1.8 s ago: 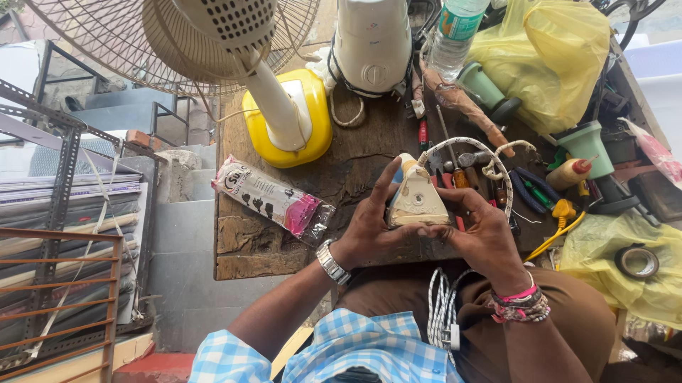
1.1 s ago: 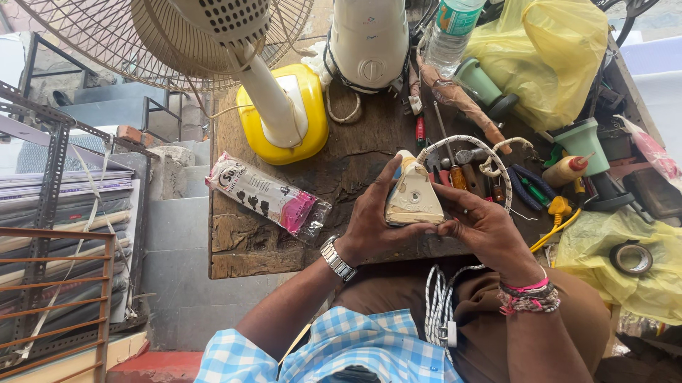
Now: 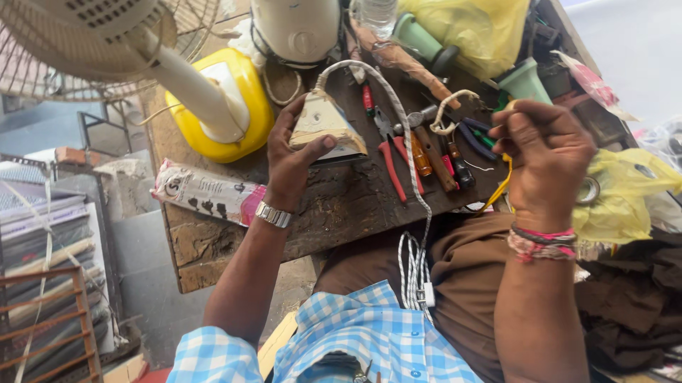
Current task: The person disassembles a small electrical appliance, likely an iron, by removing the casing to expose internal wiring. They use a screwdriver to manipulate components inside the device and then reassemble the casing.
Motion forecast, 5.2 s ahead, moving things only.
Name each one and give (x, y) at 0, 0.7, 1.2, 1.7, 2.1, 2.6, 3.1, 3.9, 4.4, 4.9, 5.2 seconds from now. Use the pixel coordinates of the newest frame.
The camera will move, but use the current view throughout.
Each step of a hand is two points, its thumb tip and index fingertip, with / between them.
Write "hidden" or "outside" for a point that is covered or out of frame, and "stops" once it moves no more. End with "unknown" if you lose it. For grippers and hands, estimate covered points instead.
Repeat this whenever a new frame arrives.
cream and blue electric iron: (325, 128) (326, 127) (323, 128) (324, 136) (327, 130) (323, 130) (316, 131) (357, 177) (371, 173) (352, 154) (350, 150)
orange-handled screwdriver: (419, 155) (419, 155) (419, 155) (419, 155) (419, 155) (419, 155) (389, 157) (409, 156) (424, 158) stops
left hand: (333, 140)/(310, 95) (335, 143)/(313, 97) (331, 145)/(310, 97) (332, 148)/(311, 102) (336, 147)/(314, 99) (331, 145)/(310, 97) (321, 145)/(301, 99) (378, 211)/(339, 140) (390, 210)/(355, 137) (366, 177)/(330, 114) (363, 170)/(326, 110)
right hand: (517, 114)/(522, 105) (553, 141)/(543, 138) (482, 146)/(474, 149) (438, 127)/(448, 124) (406, 170)/(408, 154) (412, 158)/(408, 152) (390, 196)/(377, 188) (415, 162)/(412, 151) (425, 163)/(426, 149) (522, 83)/(527, 89) (512, 134)/(546, 110)

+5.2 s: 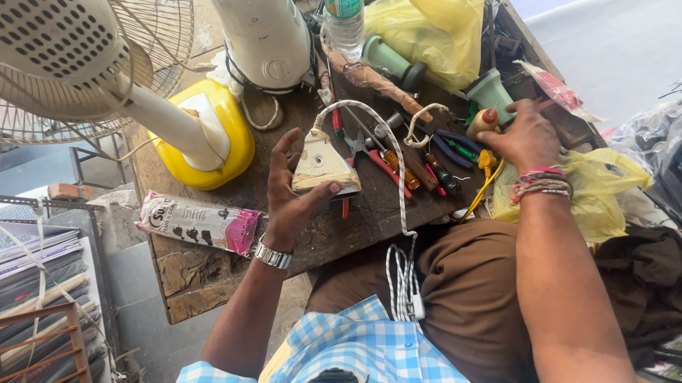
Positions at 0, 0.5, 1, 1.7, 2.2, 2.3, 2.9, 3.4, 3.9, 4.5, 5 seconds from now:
small red-capped squeeze bottle: (483, 123) (462, 93) (448, 100) stops
green and black plastic part: (492, 97) (492, 97) (498, 90) (598, 60) (510, 84) (502, 90) (499, 103) (500, 105) (529, 80) (493, 106) (491, 113)
yellow plug with cord: (487, 161) (487, 161) (487, 161) (487, 161) (487, 161) (487, 161) (514, 169) stops
right hand: (483, 139)/(512, 114) (448, 106)/(467, 87) (490, 100)/(503, 93) (563, 99)/(593, 83) (505, 123)/(528, 104) (501, 129)/(526, 100) (514, 151)/(509, 157) (508, 136)/(524, 120) (526, 113)/(548, 95) (502, 129)/(511, 124) (538, 106)/(563, 77)

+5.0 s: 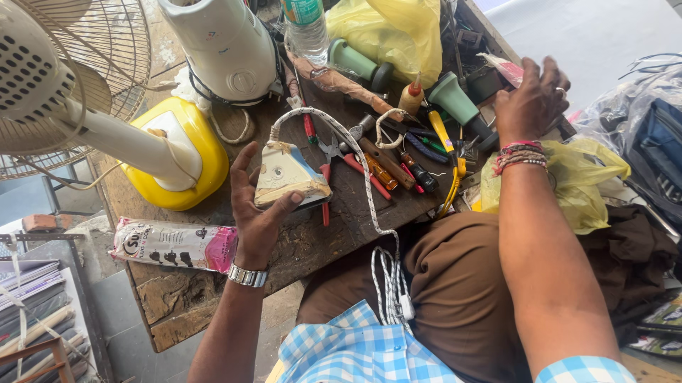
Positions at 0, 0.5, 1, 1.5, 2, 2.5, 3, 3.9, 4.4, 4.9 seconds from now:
clear and pink plastic packet: (509, 72) (524, 74) (526, 74) (562, 125) stops
small dark motor: hidden hidden hidden hidden (538, 69) (559, 68) (485, 82) (470, 89) stops
right hand: (504, 94)/(525, 63) (541, 91)/(544, 77) (556, 77)/(561, 75) (494, 94)/(504, 58) (521, 69)/(553, 69) (546, 66)/(574, 77) (478, 101)/(498, 80) (520, 85)/(527, 83) (534, 75)/(530, 75) (398, 157)/(404, 137)

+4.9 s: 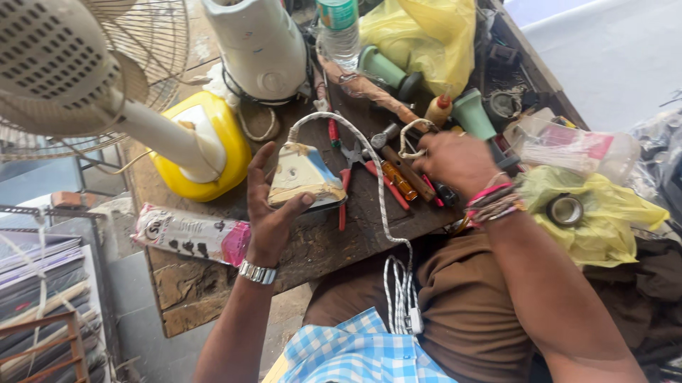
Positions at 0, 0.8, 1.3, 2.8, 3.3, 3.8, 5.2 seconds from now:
cream and blue electric iron: (304, 178) (296, 182) (294, 183) (288, 183) (292, 181) (323, 172) (331, 161)
brown paper-wrapped stick: (371, 93) (371, 93) (371, 93) (364, 70) (346, 94) stops
left hand: (311, 198)/(272, 144) (305, 198)/(265, 148) (302, 204)/(263, 152) (298, 202)/(254, 152) (311, 199)/(261, 143) (311, 201)/(282, 116) (233, 156)/(190, 146)
right hand: (418, 165)/(426, 146) (365, 193)/(368, 170) (381, 138)/(392, 131) (392, 107)/(395, 80) (310, 224)/(292, 172) (328, 211)/(317, 160) (339, 202)/(328, 144)

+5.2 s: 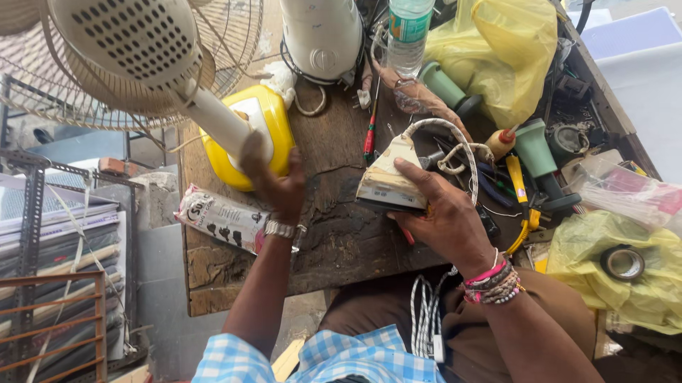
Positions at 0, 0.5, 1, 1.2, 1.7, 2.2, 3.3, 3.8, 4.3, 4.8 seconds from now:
cream and blue electric iron: (396, 176) (397, 180) (398, 191) (398, 189) (398, 188) (396, 197) (377, 204) (380, 202) (386, 198) (387, 197)
table fan with yellow base: (232, 132) (227, 119) (219, 115) stops
left hand: (294, 148)/(258, 132) (259, 128)/(216, 121) (302, 125)/(267, 118) (358, 128)/(357, 124) (367, 119)/(364, 114) (356, 164)/(353, 155) (375, 197)/(378, 181) (374, 231)/(351, 149) (387, 228)/(382, 180) (386, 228)/(386, 198)
right hand: (394, 218)/(399, 159) (396, 222)/(404, 165) (403, 229)/(408, 175) (406, 227)/(411, 171) (403, 225)/(407, 169) (399, 236)/(402, 179) (385, 242)/(394, 202) (387, 242)/(397, 200) (389, 238)/(401, 195) (390, 241)/(400, 195)

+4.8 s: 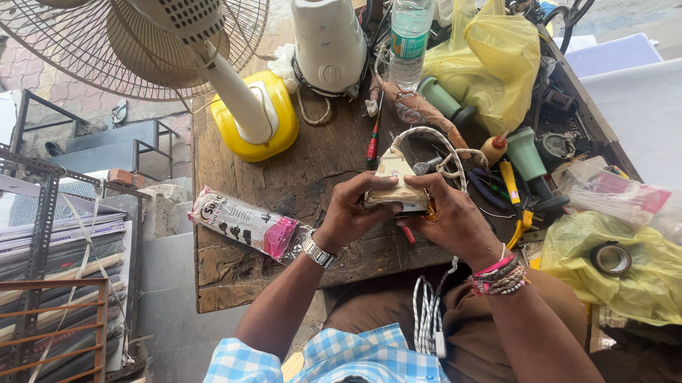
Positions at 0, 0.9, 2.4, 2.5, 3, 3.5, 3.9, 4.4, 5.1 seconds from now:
black-handled screwdriver: hidden hidden (496, 155) (484, 159) (492, 135) (457, 143) (471, 140) (468, 150) (572, 144)
left hand: (396, 213)/(395, 184) (383, 200)/(371, 175) (397, 215)/(387, 186) (397, 214)/(387, 186) (402, 215)/(394, 187) (405, 216)/(397, 189) (401, 213)/(393, 186) (400, 214)/(392, 184) (394, 213)/(386, 184)
right hand: (400, 224)/(409, 180) (452, 173)/(458, 165) (475, 167)/(507, 138) (469, 177)/(496, 140) (467, 143)/(511, 107) (437, 157)/(469, 111) (442, 154)/(489, 108) (439, 165)/(478, 123) (516, 150)/(568, 121)

